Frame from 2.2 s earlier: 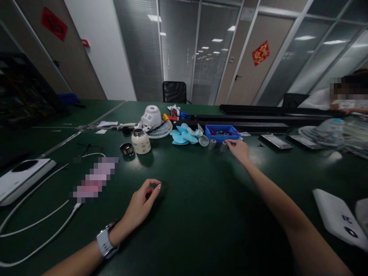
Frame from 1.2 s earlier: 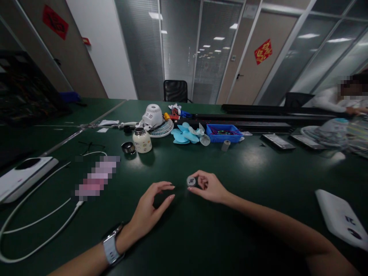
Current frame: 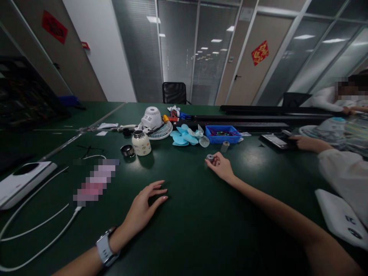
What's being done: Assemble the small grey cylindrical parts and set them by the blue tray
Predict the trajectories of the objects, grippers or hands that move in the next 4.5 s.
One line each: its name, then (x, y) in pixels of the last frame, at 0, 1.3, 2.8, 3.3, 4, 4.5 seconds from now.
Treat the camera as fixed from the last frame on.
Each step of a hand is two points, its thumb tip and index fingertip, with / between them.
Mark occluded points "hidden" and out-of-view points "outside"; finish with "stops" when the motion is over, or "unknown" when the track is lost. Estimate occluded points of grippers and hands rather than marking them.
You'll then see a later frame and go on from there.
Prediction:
small grey metal cylinder: (210, 159) (212, 145) stops
small grey metal cylinder: (225, 146) hidden (175, 198) (195, 193) (226, 145) (226, 145)
left hand: (165, 197)/(164, 181) (157, 188)/(155, 184) (171, 198)/(171, 185) (163, 202)/(164, 181) (161, 196)/(163, 180) (154, 186)/(155, 181)
right hand: (207, 162)/(211, 161) (217, 135)/(218, 136) (171, 209)/(177, 197) (192, 202)/(197, 191) (222, 149)/(229, 141) (161, 206)/(159, 198)

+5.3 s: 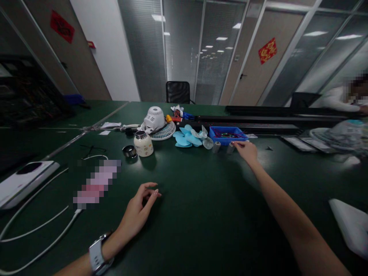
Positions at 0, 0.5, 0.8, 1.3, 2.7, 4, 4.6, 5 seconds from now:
small grey metal cylinder: (216, 147) (216, 147) (216, 147) (218, 148) (199, 194) hidden (217, 146) (217, 146)
left hand: (157, 192)/(156, 185) (157, 193)/(157, 188) (158, 193)/(157, 188) (159, 193)/(158, 187) (172, 207)/(175, 200) (162, 190)/(156, 205) (163, 193)/(157, 207) (163, 194)/(158, 208)
right hand: (233, 142)/(234, 142) (234, 142)/(235, 142) (233, 142)/(234, 142) (213, 148)/(219, 145) (195, 200)/(200, 192) (210, 145)/(210, 145) (217, 140)/(218, 140) (226, 142)/(232, 135)

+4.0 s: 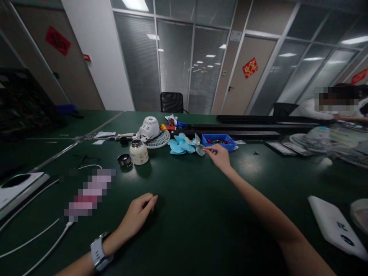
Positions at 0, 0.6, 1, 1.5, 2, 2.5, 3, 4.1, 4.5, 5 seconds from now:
small grey metal cylinder: (222, 154) (222, 154) (222, 154) (223, 156) (177, 203) (176, 204) (203, 173) (218, 154) stops
tiny dark metal insert: hidden hidden hidden hidden hidden hidden (164, 207) (180, 180) hidden hidden
left hand: (157, 197)/(152, 212) (158, 199)/(153, 214) (159, 200)/(154, 215) (161, 200)/(155, 215) (175, 205)/(178, 194) (165, 203)/(163, 187) (158, 199)/(162, 191) (149, 203)/(145, 214) stops
right hand: (203, 152)/(202, 151) (209, 147)/(210, 148) (217, 148)/(222, 142) (219, 158)/(223, 157) (176, 214)/(178, 205) (173, 216)/(178, 205) (200, 178)/(205, 176) (184, 180)/(182, 177) (222, 148)/(222, 147) (221, 149)/(220, 148)

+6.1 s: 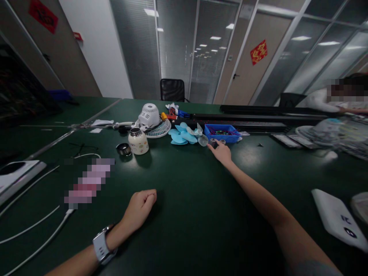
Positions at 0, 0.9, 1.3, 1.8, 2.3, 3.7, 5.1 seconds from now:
small grey metal cylinder: (213, 144) (182, 191) (194, 191) (209, 149) (211, 145) stops
small grey metal cylinder: (221, 145) (221, 145) (221, 145) (221, 145) (221, 145) hidden (180, 190)
left hand: (155, 193)/(150, 206) (181, 189)/(184, 184) (165, 196)/(164, 181) (161, 188)/(166, 182) (149, 182)/(154, 183) (154, 185)/(158, 188) (176, 187)/(170, 180)
right hand: (209, 144)/(215, 140) (178, 203)/(180, 192) (190, 202)/(195, 193) (205, 152)/(209, 151) (177, 187)/(174, 173) (214, 137)/(215, 137) (176, 201)/(181, 191)

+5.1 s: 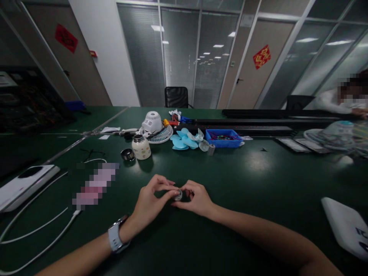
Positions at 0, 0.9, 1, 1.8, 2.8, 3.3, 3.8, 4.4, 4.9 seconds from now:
small grey metal cylinder: (212, 150) (212, 150) (212, 150) (212, 150) (212, 150) (212, 148) (196, 176) (173, 210) (201, 177)
small grey metal cylinder: (178, 195) (225, 150) (225, 150) hidden (223, 151) stops
left hand: (173, 192)/(168, 185) (165, 204)/(164, 193) (165, 204)/(164, 192) (154, 187)/(158, 189) (156, 189)/(158, 190) (156, 190)/(158, 190) (163, 196)/(164, 190) (164, 200)/(159, 187) (163, 207)/(162, 186)
right hand: (173, 207)/(179, 196) (220, 151)/(227, 149) (220, 151)/(230, 146) (209, 148)/(209, 148) (226, 145)/(226, 145) (209, 149)/(215, 144) (194, 183)/(195, 173) (170, 223)/(175, 205) (197, 184)/(200, 176)

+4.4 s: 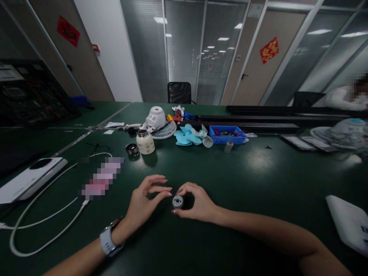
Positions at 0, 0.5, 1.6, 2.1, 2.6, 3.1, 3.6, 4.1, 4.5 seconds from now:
small grey metal cylinder: (178, 202) (205, 172) (214, 146) stops
small grey metal cylinder: (229, 146) (229, 146) (229, 146) hidden hidden hidden hidden (229, 146) (214, 171)
left hand: (169, 192)/(165, 180) (168, 200)/(167, 179) (155, 181)/(157, 181) (156, 181)/(157, 182) (157, 182)/(158, 182) (157, 183)/(158, 182) (158, 183)/(159, 183) (159, 183)/(159, 183) (170, 191)/(167, 179)
right hand: (175, 214)/(180, 198) (201, 178)/(204, 171) (188, 163)/(187, 160) (215, 140)/(215, 140) (217, 139)/(216, 139) (217, 139)/(216, 140) (216, 140)/(215, 140) (225, 148)/(230, 149) (211, 177)/(217, 177)

